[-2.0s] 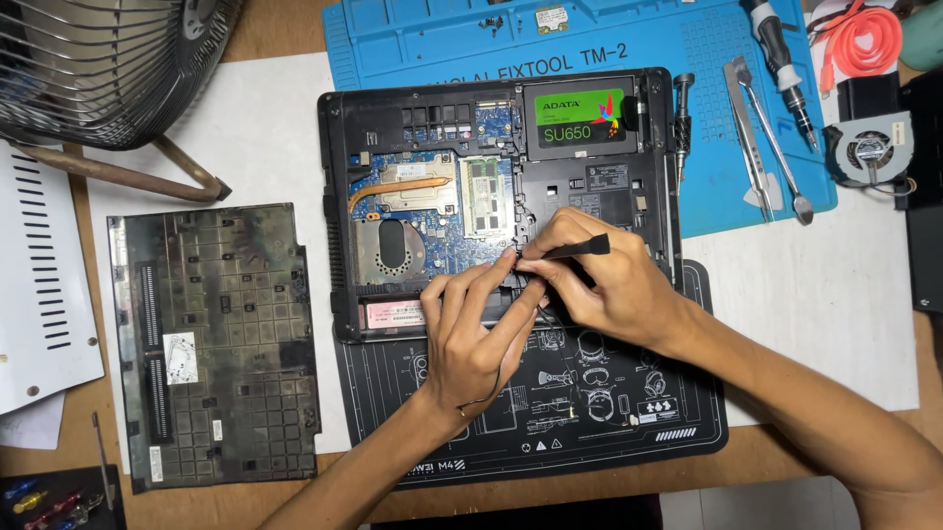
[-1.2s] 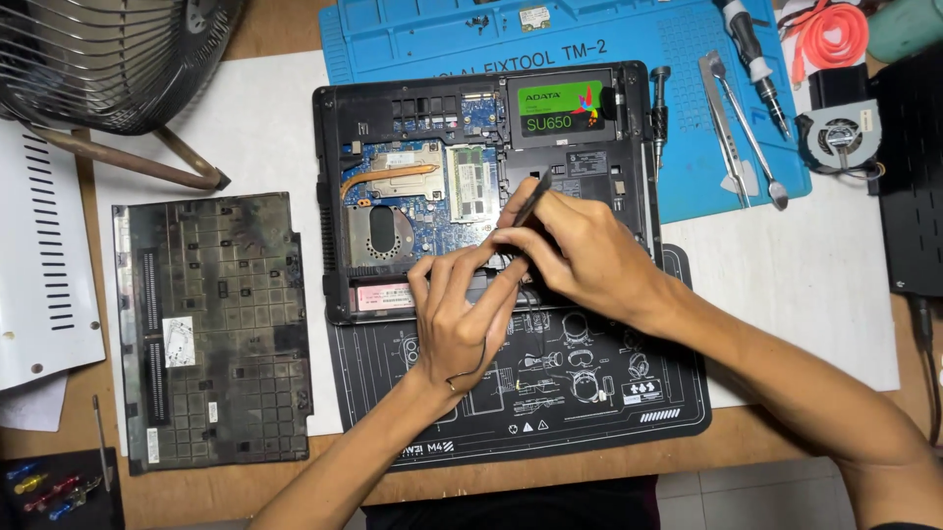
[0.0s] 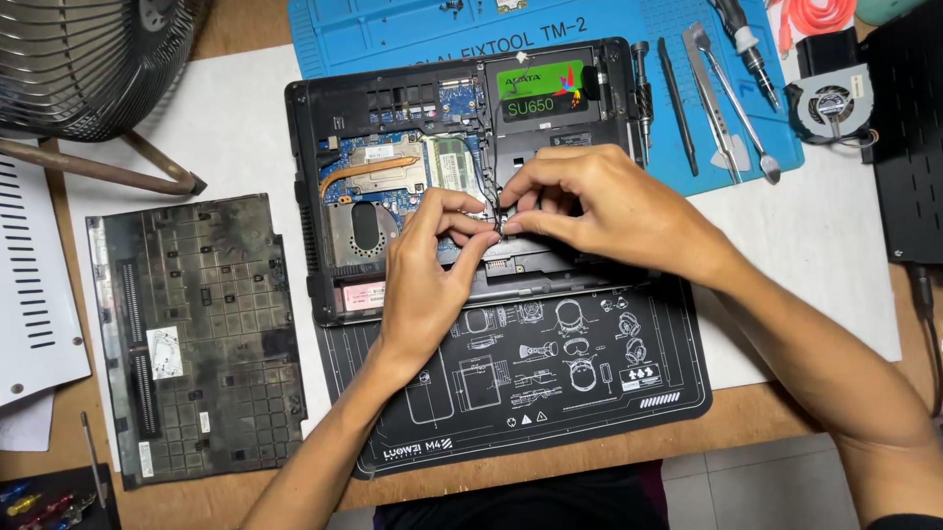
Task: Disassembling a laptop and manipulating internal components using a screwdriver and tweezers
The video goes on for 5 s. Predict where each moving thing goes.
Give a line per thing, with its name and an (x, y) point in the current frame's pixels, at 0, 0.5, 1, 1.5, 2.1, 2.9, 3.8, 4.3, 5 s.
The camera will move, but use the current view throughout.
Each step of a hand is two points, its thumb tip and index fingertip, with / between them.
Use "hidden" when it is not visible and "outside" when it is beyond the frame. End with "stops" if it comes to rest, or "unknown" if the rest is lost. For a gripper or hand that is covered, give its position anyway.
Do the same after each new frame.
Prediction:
black cable with white connector: (489, 135) (524, 150) (523, 141) (532, 145) (518, 135) (534, 140) (564, 159) (563, 157) (544, 145)
thin black antenna wires: (471, 165) (433, 194) (436, 210) (427, 194) (427, 200) (430, 192) (432, 188) (442, 186) (429, 189)
left hand: (497, 235)/(478, 213) (480, 237)/(471, 219) (470, 250)/(489, 241) (475, 250)/(491, 244) (467, 254)/(490, 243) (464, 255)/(494, 244) (457, 250)/(492, 248) (458, 250)/(490, 251) (450, 255)/(491, 255)
right hand: (505, 234)/(505, 212) (509, 227)/(508, 222) (506, 221)/(512, 216) (506, 224)/(510, 216) (501, 213)/(512, 220) (499, 208)/(491, 202) (510, 219)/(518, 218) (501, 216)/(512, 222) (505, 199)/(507, 203)

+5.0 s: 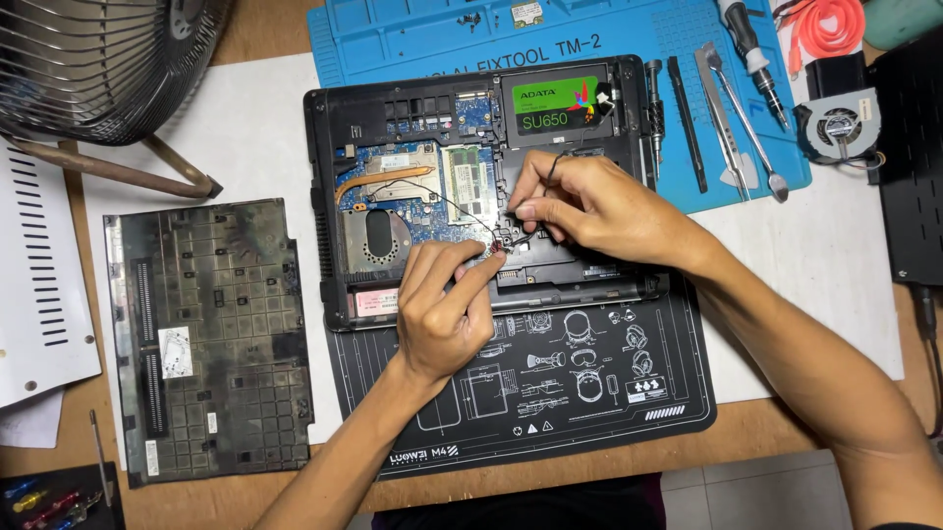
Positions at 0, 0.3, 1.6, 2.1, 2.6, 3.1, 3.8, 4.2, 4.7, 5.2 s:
black cable with white connector: (558, 159) (556, 157) (571, 171) (571, 163) (592, 170) (569, 153) (563, 159) (571, 158) (574, 157) (581, 170)
thin black antenna wires: (445, 199) (456, 190) (562, 201) (550, 183) (553, 216) (530, 152) (546, 199) (541, 181) (533, 185) (480, 176)
left hand: (463, 264)/(504, 265) (461, 264)/(500, 263) (479, 271)/(509, 261) (483, 255)/(515, 246) (484, 248)/(511, 245) (486, 246)/(517, 227) (483, 241)/(518, 220) (490, 240)/(517, 229) (477, 240)/(509, 225) (481, 239)/(506, 222)
right hand: (519, 211)/(521, 215) (520, 218)/(522, 220) (530, 236)/(532, 233) (536, 230)/(539, 221) (513, 218)/(524, 221) (526, 224)/(522, 204) (528, 225)/(519, 209) (535, 229)/(528, 216) (537, 222)/(536, 215) (528, 219)/(538, 216)

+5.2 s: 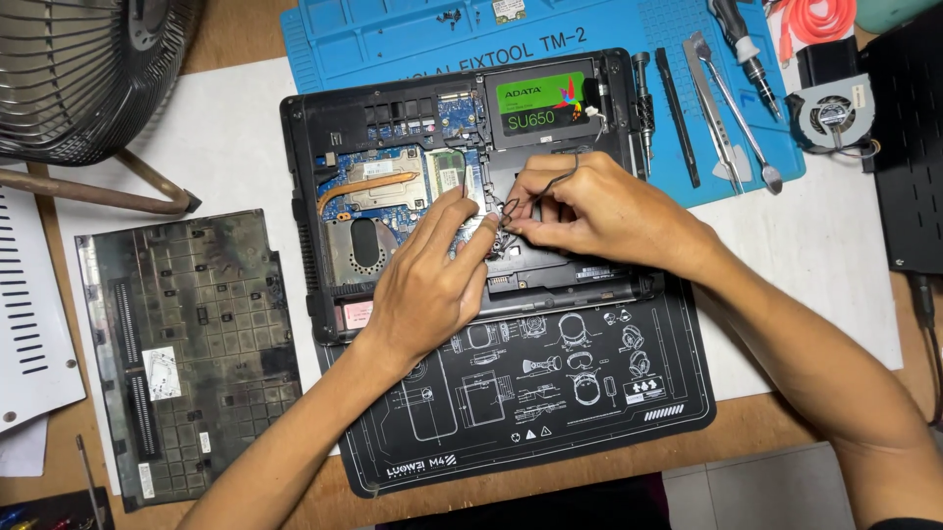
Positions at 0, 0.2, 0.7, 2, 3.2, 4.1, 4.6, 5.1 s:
metal tweezers: (712, 116) (712, 116) (712, 116) (712, 116) (712, 116) (710, 108) (807, 90) (587, 202)
black cable with white connector: (569, 171) (566, 172) (569, 158) (579, 171) (596, 205) (534, 170) stops
thin black antenna wires: (466, 180) (463, 178) (468, 180) (443, 185) stops
left hand: (469, 245)/(495, 226) (467, 246)/(492, 225) (464, 255)/(506, 235) (468, 265)/(511, 249) (454, 263)/(507, 253) (476, 266)/(506, 252) (468, 274)/(506, 254) (461, 277)/(502, 251)
right hand: (516, 223)/(527, 220) (513, 223)/(521, 221) (506, 207)/(505, 205) (517, 229)/(528, 223) (532, 236)/(526, 228) (710, 139)/(717, 104) (729, 108)/(742, 79) (550, 222)/(540, 221)

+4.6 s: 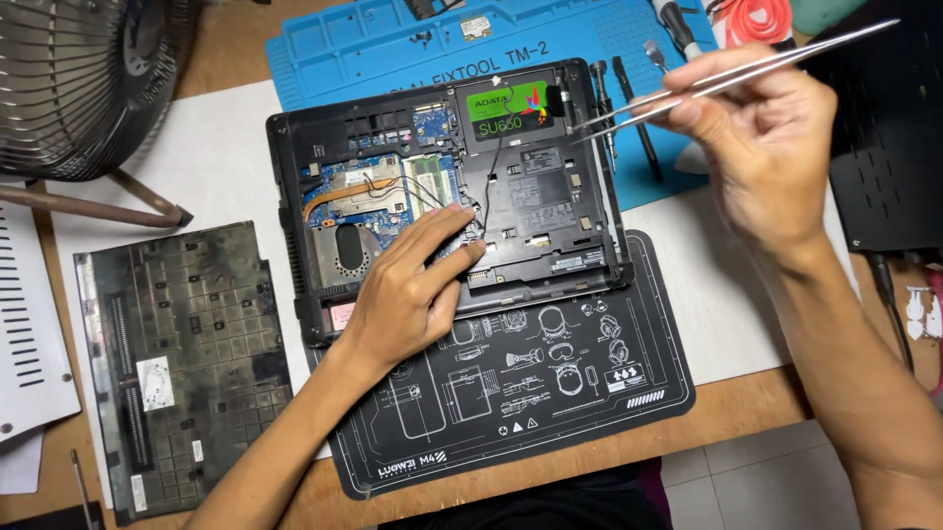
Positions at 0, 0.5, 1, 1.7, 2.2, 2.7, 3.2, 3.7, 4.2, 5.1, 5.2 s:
black plastic spudger: (638, 121) (638, 121) (638, 121) (638, 121) (638, 121) (635, 118) (625, 135) (482, 218) (491, 226) (554, 166) (554, 173)
metal tweezers: (732, 79) (545, 190) (521, 217) (552, 169) (666, 116) (662, 124) stops
right hand: (668, 100)/(679, 74) (517, 213)/(509, 213) (505, 230)/(495, 233) (521, 200)/(514, 192) (662, 133)/(677, 97) (642, 134)/(643, 95) (616, 147)/(615, 143) (506, 214)/(486, 206) (514, 220)/(497, 210) (530, 182)/(552, 160) (525, 191)/(554, 167)

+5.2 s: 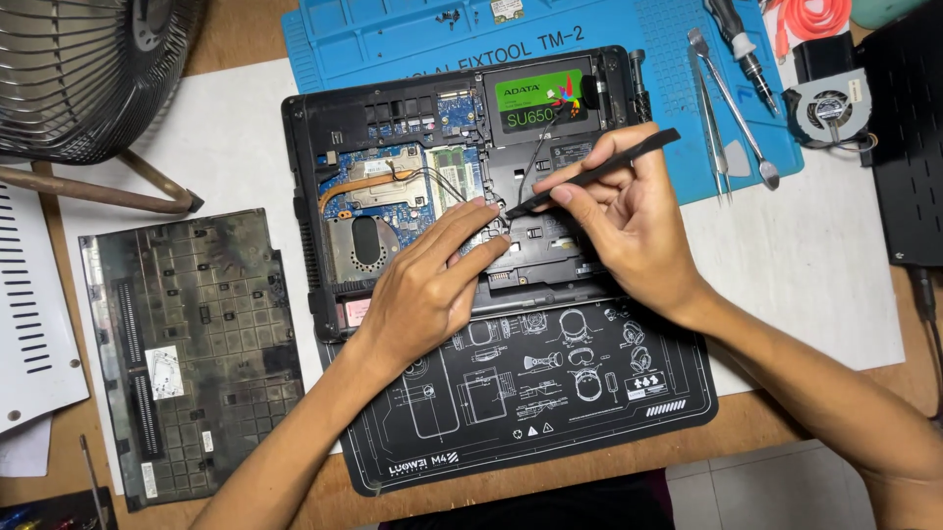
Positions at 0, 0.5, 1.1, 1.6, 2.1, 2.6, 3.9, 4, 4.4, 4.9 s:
black plastic spudger: (592, 174) (565, 190) (536, 201) (529, 178) (527, 173) (601, 118) (485, 210) (484, 207) (503, 199) (510, 165)
thin black antenna wires: (443, 181) (445, 182) (442, 180) (443, 182) (442, 181) (443, 178) (442, 179) (442, 178) (473, 171) (479, 155)
right hand: (559, 191)/(593, 167) (541, 207)/(540, 190) (521, 228)/(514, 206) (509, 212)/(515, 196) (505, 209)/(515, 195) (567, 151)/(564, 153) (534, 199)/(520, 193) (529, 197)/(519, 186) (529, 205)/(523, 188) (509, 178)/(506, 168)

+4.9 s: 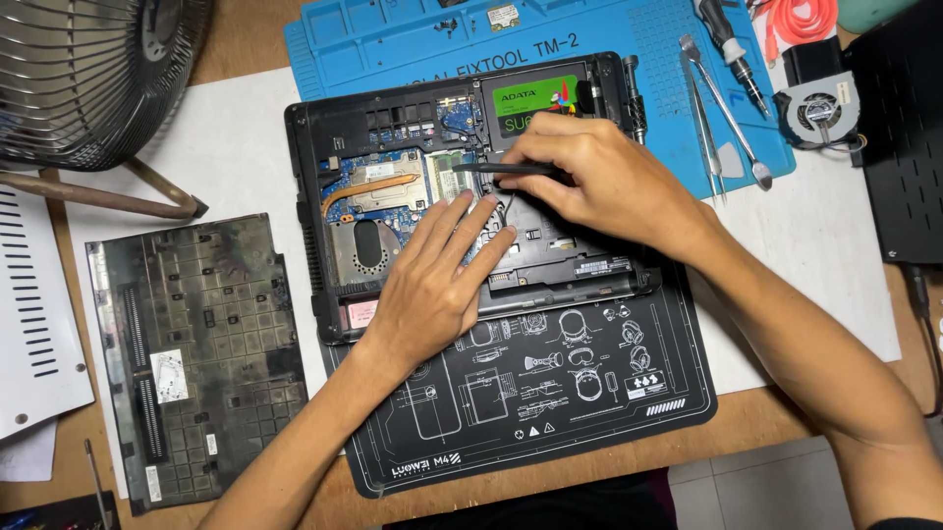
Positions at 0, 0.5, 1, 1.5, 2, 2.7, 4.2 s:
black plastic spudger: (508, 168) (499, 154) (505, 119) (502, 93) (507, 85) (499, 104) (479, 151)
right hand: (508, 181)/(505, 171) (489, 172)/(491, 161) (483, 143)/(492, 113) (478, 137)/(492, 102) (498, 99)/(485, 107) (481, 150)/(486, 151) (495, 175)/(500, 175)

